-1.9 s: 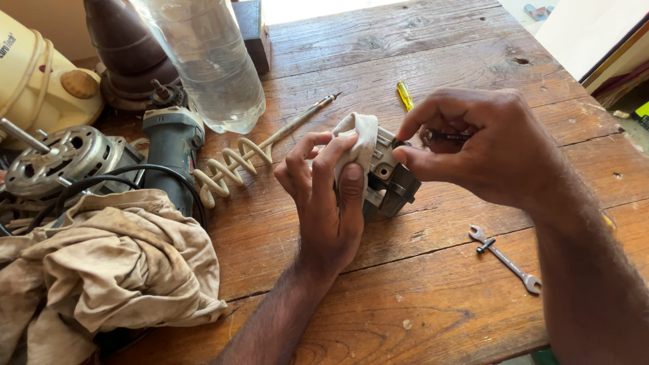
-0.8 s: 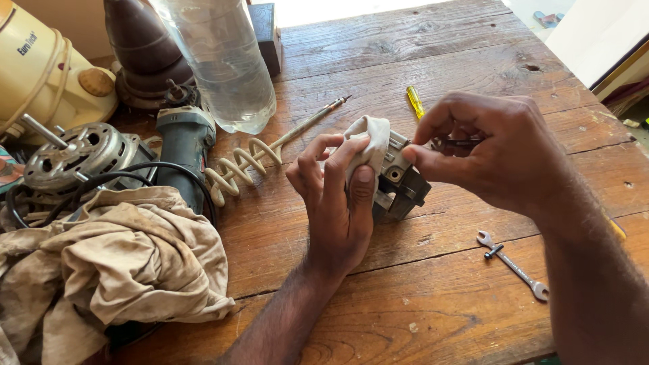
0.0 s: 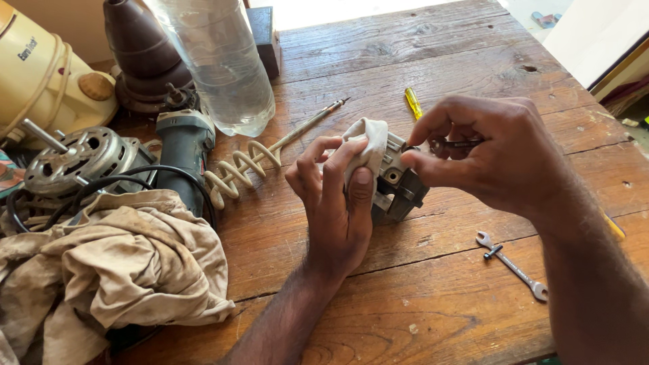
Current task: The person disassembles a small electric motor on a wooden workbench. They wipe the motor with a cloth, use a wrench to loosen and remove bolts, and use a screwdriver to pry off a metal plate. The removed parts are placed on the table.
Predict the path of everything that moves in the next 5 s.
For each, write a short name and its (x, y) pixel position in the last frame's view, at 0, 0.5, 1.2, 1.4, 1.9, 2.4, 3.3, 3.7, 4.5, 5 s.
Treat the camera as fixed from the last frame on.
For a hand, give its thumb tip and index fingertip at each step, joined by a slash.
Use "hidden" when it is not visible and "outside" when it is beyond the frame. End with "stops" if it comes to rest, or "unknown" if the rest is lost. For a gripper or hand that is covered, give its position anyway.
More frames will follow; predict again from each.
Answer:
small white rag: (370, 143) (371, 143) (371, 142) (371, 144) (372, 143) (371, 144) (374, 144) (371, 154) (366, 162) (355, 155)
black bolt: (407, 148) (406, 148) (407, 146) (407, 148) (411, 144) (408, 145) (413, 142) (441, 146) stops
left hand: (365, 170)/(363, 143) (366, 170)/(364, 143) (366, 170)/(364, 143) (366, 171)/(364, 143) (367, 170)/(366, 143) (368, 169)/(364, 143) (370, 171)/(366, 144) (391, 181)/(363, 141) (410, 183)/(348, 143) (373, 165)/(343, 139)
right hand: (410, 159)/(419, 141) (409, 156)/(419, 141) (412, 157)/(425, 140) (410, 156)/(421, 140) (409, 157)/(424, 140) (412, 147)/(424, 137) (419, 138)/(430, 133) (449, 141)/(456, 136) (439, 160)/(453, 151) (439, 150)/(453, 143)

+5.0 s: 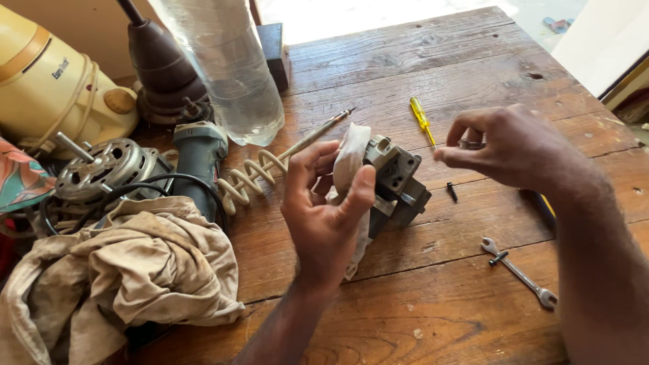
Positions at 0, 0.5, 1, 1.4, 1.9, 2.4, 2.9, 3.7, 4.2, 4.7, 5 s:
small electric gear motor: (390, 195) (385, 191) (385, 191) (385, 191) (385, 191) (385, 191) (385, 191) (385, 191) (372, 176) (364, 162) (362, 162)
small white rag: (352, 162) (347, 210) (344, 213) (341, 208) (356, 208) (344, 185) (336, 186) (328, 186) (315, 132) (327, 141) (314, 138)
thick square metal cover: (381, 151) (381, 151) (369, 152) (367, 152) (461, 103) (453, 162) (458, 158) (459, 150) stops
black bolt: (472, 144) (466, 147) (459, 150) (453, 153) (459, 132) stops
left hand: (368, 171)/(341, 148) (351, 163)/(337, 145) (349, 161)/(337, 145) (325, 149)/(331, 147) (343, 163)/(338, 150) (320, 161)/(320, 152) (308, 159)/(307, 152) (304, 161)/(299, 154) (319, 157)/(327, 143) (311, 137)/(323, 135) (308, 142)/(314, 143)
right hand: (438, 157)/(453, 150) (442, 130)/(441, 122) (402, 157)/(389, 138) (394, 142)/(387, 130) (483, 79)/(478, 90) (460, 137)/(461, 148) (466, 133)/(469, 144) (516, 68)/(502, 87) (528, 39)/(508, 63) (481, 30)/(470, 60) (456, 35)/(448, 58)

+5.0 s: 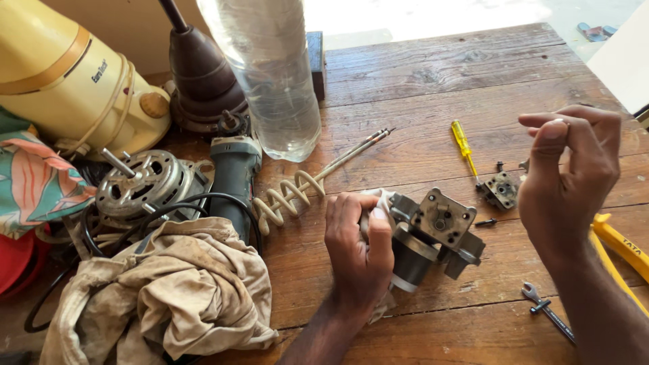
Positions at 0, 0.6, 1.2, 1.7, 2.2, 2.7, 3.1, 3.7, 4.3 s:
small white rag: (379, 206) (368, 206) (371, 204) (374, 215) (368, 207) (376, 212) (369, 222) stops
yellow screwdriver: (463, 146) (463, 146) (463, 146) (458, 135) (563, 127) (548, 194) (532, 182) (519, 171) (507, 174)
left hand: (375, 213)/(376, 208) (371, 211)/(365, 219) (372, 212)/(370, 214) (368, 217)/(370, 220) (368, 212)/(369, 217) (375, 210)/(373, 224) stops
right hand: (550, 121)/(529, 133) (497, 134)/(495, 138) (468, 165)/(470, 160) (457, 148)/(460, 132) (520, 123)/(516, 114) (520, 193)/(510, 188) (511, 184)/(513, 161) (506, 172)/(522, 134) (500, 170)/(513, 137)

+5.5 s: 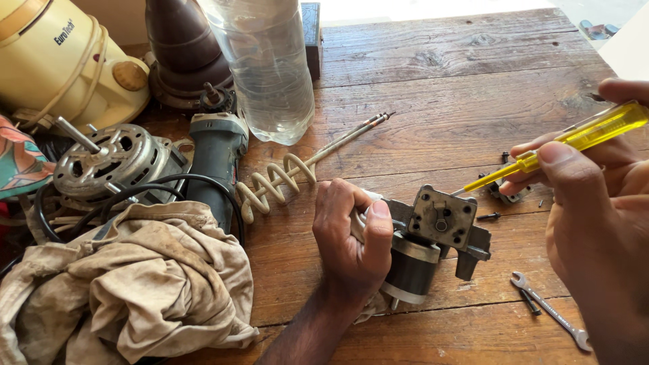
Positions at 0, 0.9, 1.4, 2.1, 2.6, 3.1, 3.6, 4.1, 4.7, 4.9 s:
small electric gear motor: (426, 241) (429, 245) (429, 247) (431, 248) (430, 250) (431, 251) (430, 252) (433, 253) (419, 282) (412, 304)
small white rag: (359, 220) (361, 222) (361, 224) (362, 225) (361, 227) (360, 229) (360, 229) (363, 232) (355, 362) outside
yellow screwdriver: (558, 148) (529, 148) (510, 151) (519, 146) (508, 148) (528, 149) (533, 149) (515, 155) outside outside
left hand: (379, 204)/(367, 215) (380, 206)/(368, 218) (380, 208)/(369, 220) (381, 207)/(370, 221) (382, 208)/(368, 222) (381, 210)/(367, 224) (381, 209)/(365, 224) (383, 211)/(369, 226) (356, 231)/(351, 247) (348, 254)/(349, 258)
right hand: (554, 149)/(592, 92) (531, 144)/(555, 94) (512, 146)/(528, 109) (522, 144)/(548, 91) (510, 147)/(526, 103) (536, 149)/(578, 89) (536, 150)/(583, 84) (525, 151)/(538, 98) outside/(600, 362) outside

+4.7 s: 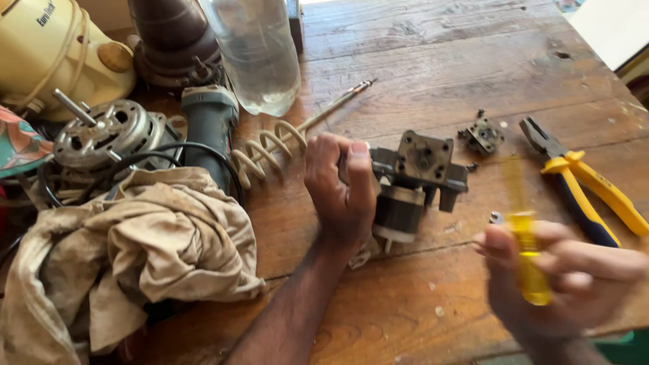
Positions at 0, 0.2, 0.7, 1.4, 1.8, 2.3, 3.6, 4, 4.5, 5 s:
small white rag: (364, 251) (359, 268) (336, 279) (333, 281) (335, 281) (339, 279) (341, 259) (344, 244) (325, 233) outside
yellow screwdriver: (524, 233) (459, 273) (408, 276) (408, 269) (413, 268) (415, 267) (466, 264) (478, 265) (427, 339) (419, 359)
left hand: (358, 145)/(354, 163) (353, 161)/(353, 170) (335, 175)/(346, 170) (343, 182)/(347, 176) (345, 180)/(347, 176) (347, 180)/(349, 174) (350, 173)/(349, 178) (339, 162)/(338, 180) (277, 162)/(300, 177) outside
right hand: (526, 227)/(552, 218) (440, 266)/(462, 254) (390, 270)/(410, 264) (394, 265)/(411, 256) (403, 259)/(415, 250) (401, 258)/(416, 252) (456, 257)/(479, 259) (461, 269)/(486, 264) (396, 353)/(403, 336) outside

